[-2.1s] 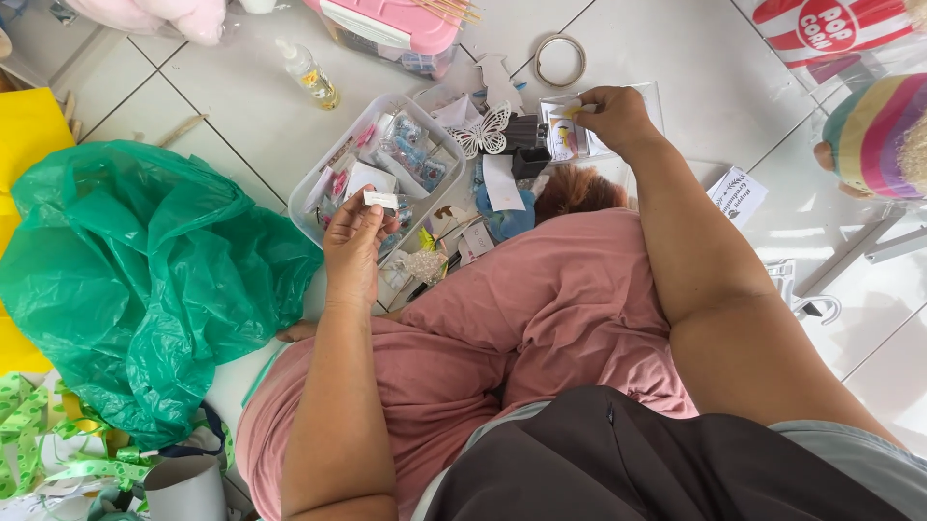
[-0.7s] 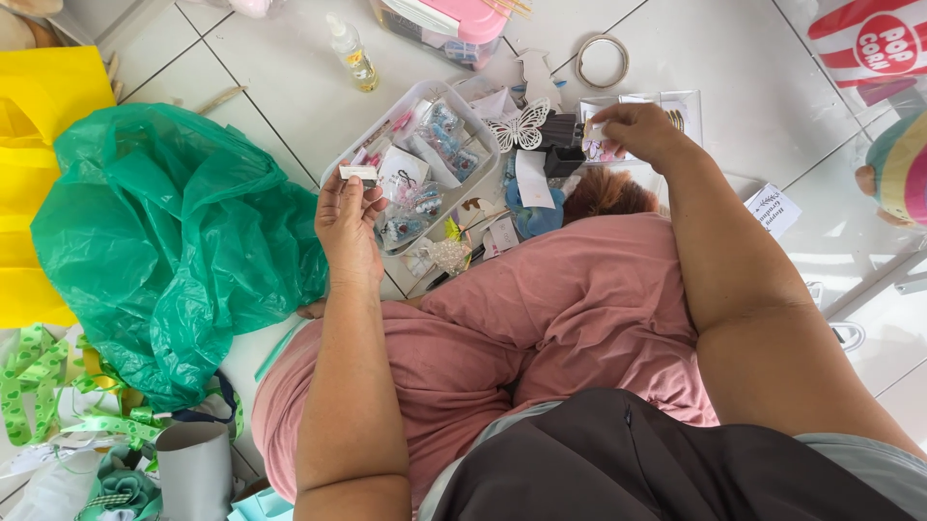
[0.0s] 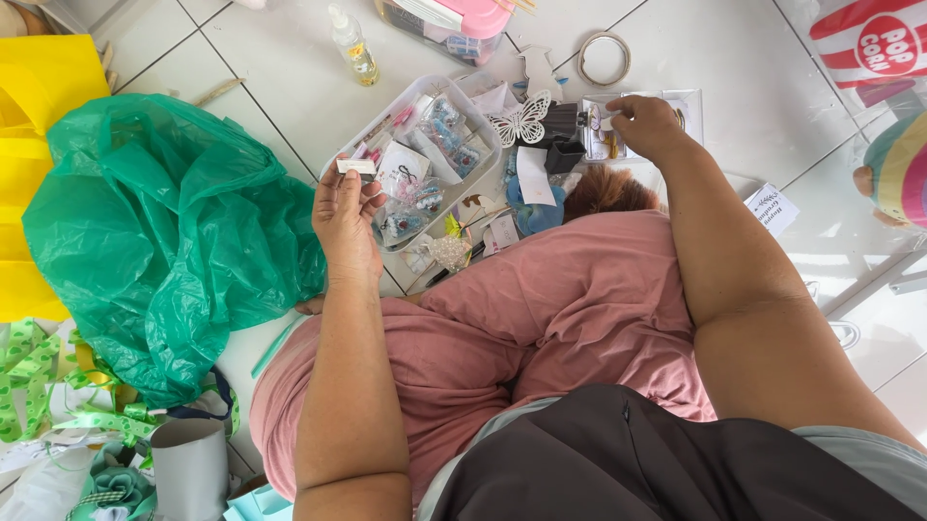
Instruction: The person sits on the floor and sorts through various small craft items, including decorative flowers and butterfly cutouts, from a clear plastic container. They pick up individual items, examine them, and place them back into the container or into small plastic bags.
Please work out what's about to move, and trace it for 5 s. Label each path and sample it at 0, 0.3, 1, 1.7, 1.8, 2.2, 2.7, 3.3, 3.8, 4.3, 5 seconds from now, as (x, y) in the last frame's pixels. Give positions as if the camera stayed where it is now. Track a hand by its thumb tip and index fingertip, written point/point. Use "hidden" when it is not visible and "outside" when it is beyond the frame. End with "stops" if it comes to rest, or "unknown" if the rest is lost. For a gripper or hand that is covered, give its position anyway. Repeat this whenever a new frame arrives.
small white rectangular hair clip: (356, 166) (292, 168) (253, 172) (268, 165) (266, 167) (267, 169) (271, 168) (282, 163) (347, 181) hidden hidden
pink flower in clear bag: hidden hidden hidden hidden hidden hidden hidden hidden (391, 170) (391, 170) (365, 134)
left hand: (352, 172)/(342, 158) (285, 175)/(279, 162) (245, 184)/(241, 169) (259, 175)/(255, 159) (256, 177)/(253, 161) (259, 177)/(254, 164) (262, 176)/(258, 163) (272, 169)/(269, 157) (342, 193)/(339, 161) (359, 199)/(355, 181) (325, 192)/(340, 173)
right hand: (623, 119)/(608, 110) (598, 115)/(602, 115) (400, 224)/(382, 196) (387, 229)/(386, 214) (381, 220)/(386, 204) (395, 169)/(404, 162) (386, 176)/(382, 169) (368, 148)/(375, 159) (638, 127)/(635, 131) (427, 171)/(413, 169) (399, 127)/(402, 128)

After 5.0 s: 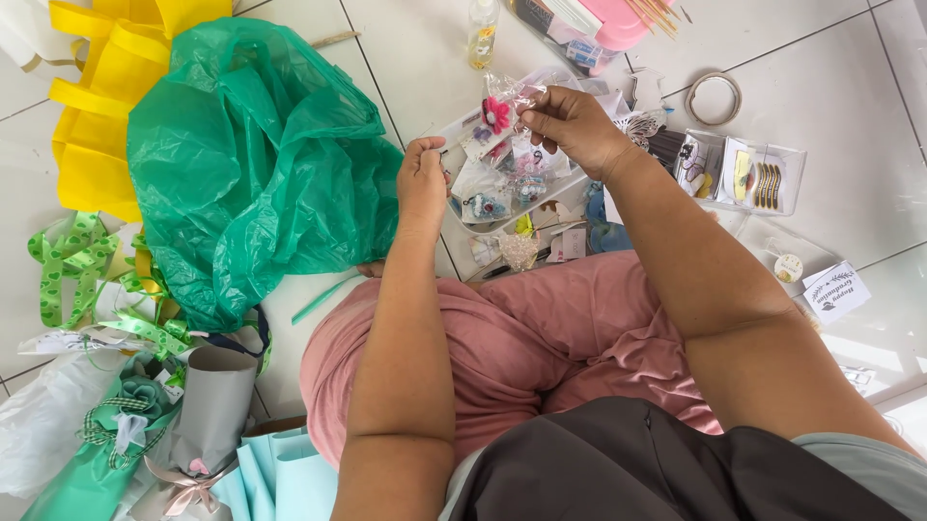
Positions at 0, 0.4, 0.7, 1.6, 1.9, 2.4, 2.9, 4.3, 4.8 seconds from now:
pink flower in clear bag: (497, 114) (444, 130) (387, 118) (388, 117) (386, 115) (391, 114) (402, 115) (407, 115) (430, 121)
pink flower clip on white card: hidden hidden hidden (468, 146) (455, 143) (450, 177) stops
clear packet of blue ornaments: (549, 116) (549, 116) (549, 116) (549, 116) (549, 116) (549, 116) hidden (527, 137) (549, 123)
left hand: (430, 161)/(446, 146) (443, 133)/(436, 144) (389, 129)/(388, 135) (389, 126)/(386, 131) (390, 124)/(387, 129) (394, 122)/(393, 126) (400, 126)/(394, 134) (404, 124)/(400, 131) (427, 130)/(419, 137)
right hand: (522, 116)/(523, 117) (495, 107)/(487, 107) (473, 177)/(460, 178) (493, 155)/(508, 161) (474, 152)/(490, 160) (475, 182)/(476, 162) (527, 117)/(518, 85) (506, 153)/(512, 135) (544, 161)/(549, 116)

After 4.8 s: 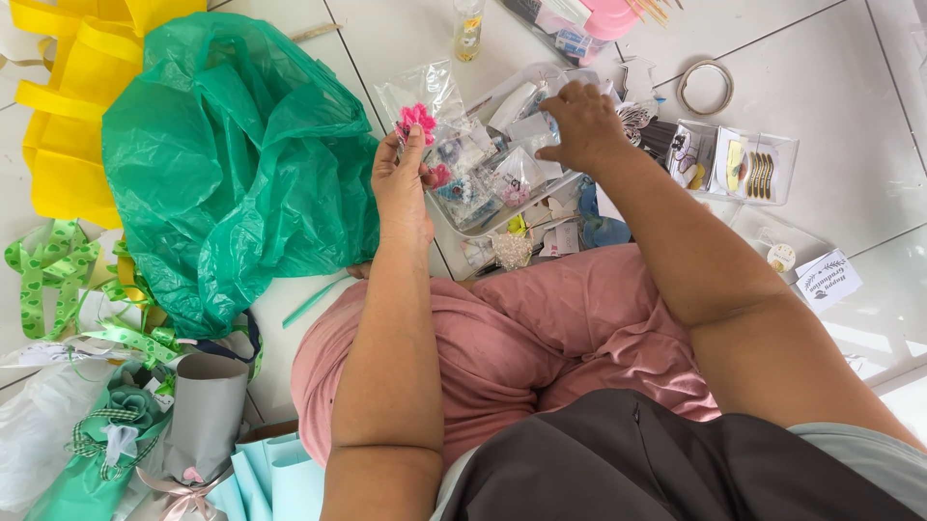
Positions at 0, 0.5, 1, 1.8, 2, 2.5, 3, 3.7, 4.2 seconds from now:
pink flower in clear bag: (417, 120) (422, 121) (438, 130) (480, 146) (481, 146) (584, 121) hidden hidden hidden
pink flower clip on white card: hidden (520, 118) (491, 153) (491, 153) (491, 153) (491, 153) (491, 153) (495, 169) (501, 172)
left hand: (415, 129)/(407, 136) (418, 129)/(412, 134) (438, 137)/(433, 141) (475, 152)/(468, 151) (479, 155)/(469, 147) (474, 167)/(474, 150) (493, 216)/(490, 184) (489, 200)/(484, 191) (450, 145)/(486, 181)
right hand: (537, 156)/(541, 109) (525, 132)/(527, 134) (523, 128)/(528, 116) (513, 152)/(509, 98) (516, 141)/(510, 98) (603, 102)/(588, 76) (545, 167)/(528, 149) (522, 133)/(526, 117) (515, 140)/(510, 143)

